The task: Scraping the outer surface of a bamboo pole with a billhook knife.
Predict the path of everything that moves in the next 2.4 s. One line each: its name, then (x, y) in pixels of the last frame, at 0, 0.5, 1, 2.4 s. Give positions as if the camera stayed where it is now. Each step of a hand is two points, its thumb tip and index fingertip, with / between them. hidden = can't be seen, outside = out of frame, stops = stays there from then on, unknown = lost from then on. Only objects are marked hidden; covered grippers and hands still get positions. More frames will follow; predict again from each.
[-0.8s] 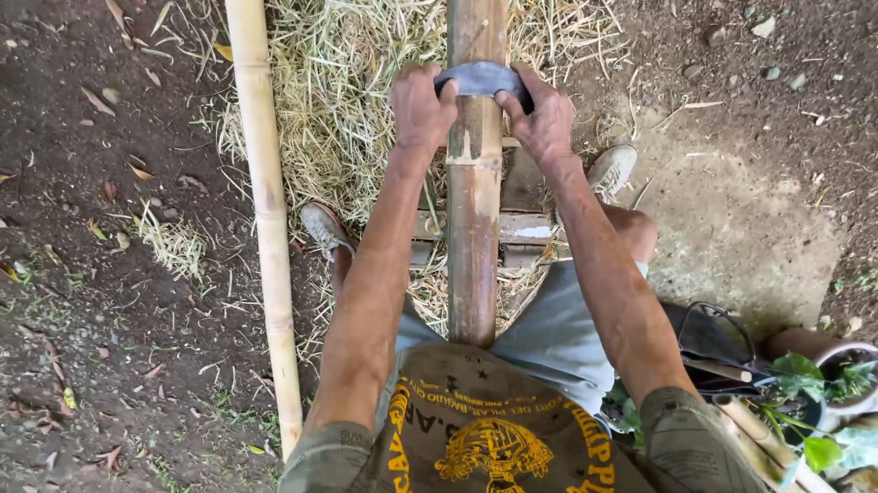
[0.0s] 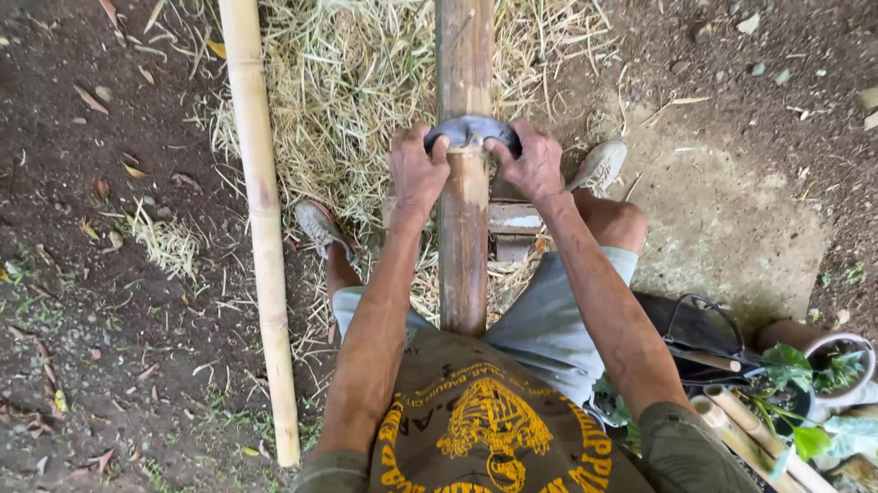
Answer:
curved dark billhook knife: (472, 129) (470, 78) (469, 130) (472, 96)
left hand: (443, 141)/(430, 134) (435, 93)/(426, 97) (436, 144)/(423, 143) (437, 119)/(433, 122)
right hand: (487, 141)/(512, 133) (493, 90)/(515, 91) (494, 143)/(516, 141) (496, 104)/(521, 103)

